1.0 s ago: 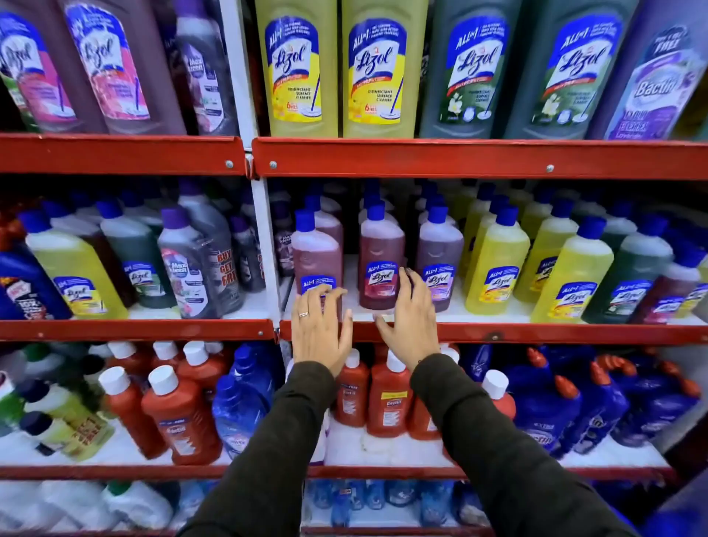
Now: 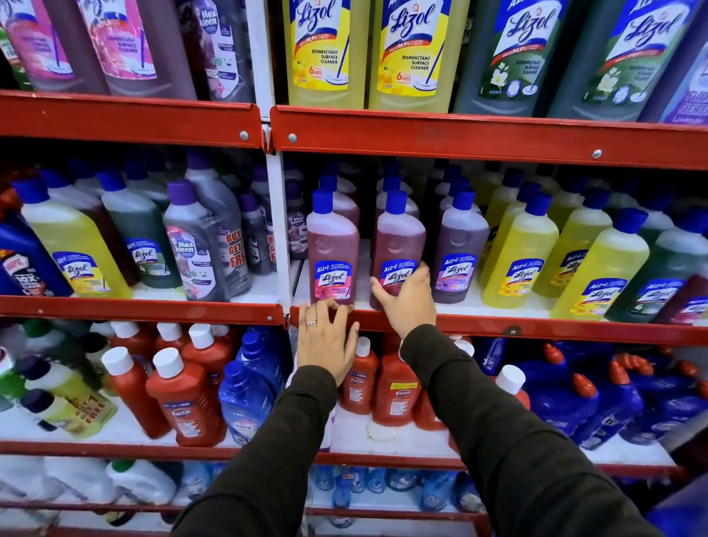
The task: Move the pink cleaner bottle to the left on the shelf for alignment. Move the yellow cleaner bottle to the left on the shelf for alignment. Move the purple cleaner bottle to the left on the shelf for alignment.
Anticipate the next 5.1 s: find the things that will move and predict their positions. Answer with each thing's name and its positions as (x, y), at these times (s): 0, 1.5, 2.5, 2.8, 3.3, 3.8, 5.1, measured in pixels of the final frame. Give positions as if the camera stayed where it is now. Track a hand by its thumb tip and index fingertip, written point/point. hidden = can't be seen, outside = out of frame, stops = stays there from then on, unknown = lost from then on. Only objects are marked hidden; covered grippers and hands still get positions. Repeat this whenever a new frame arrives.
yellow cleaner bottle with blue cap: (522, 256) (522, 256) (528, 261) (532, 262) (534, 265) (544, 265) (539, 267)
left hand: (351, 328)/(340, 318) (357, 328)/(339, 314) (353, 326)/(336, 318) (356, 323)/(337, 317) (516, 302)/(508, 272) (561, 280)/(513, 262) (486, 277)/(451, 252)
right hand: (372, 279)/(413, 266) (434, 273)/(485, 262) (496, 279)/(548, 274) (498, 284)/(552, 277) (569, 273)/(562, 267) (579, 280)/(547, 279) (500, 279)/(500, 261)

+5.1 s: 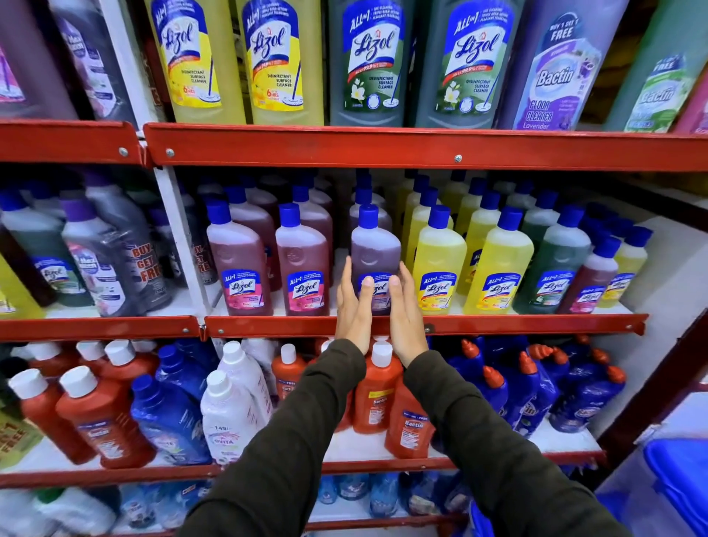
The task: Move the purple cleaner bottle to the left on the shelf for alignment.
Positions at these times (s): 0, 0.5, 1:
left hand: (371, 276)/(350, 255) (325, 281)/(314, 262) (287, 269)/(278, 255)
right hand: (392, 278)/(399, 262) (370, 294)/(372, 279) (316, 284)/(328, 268)

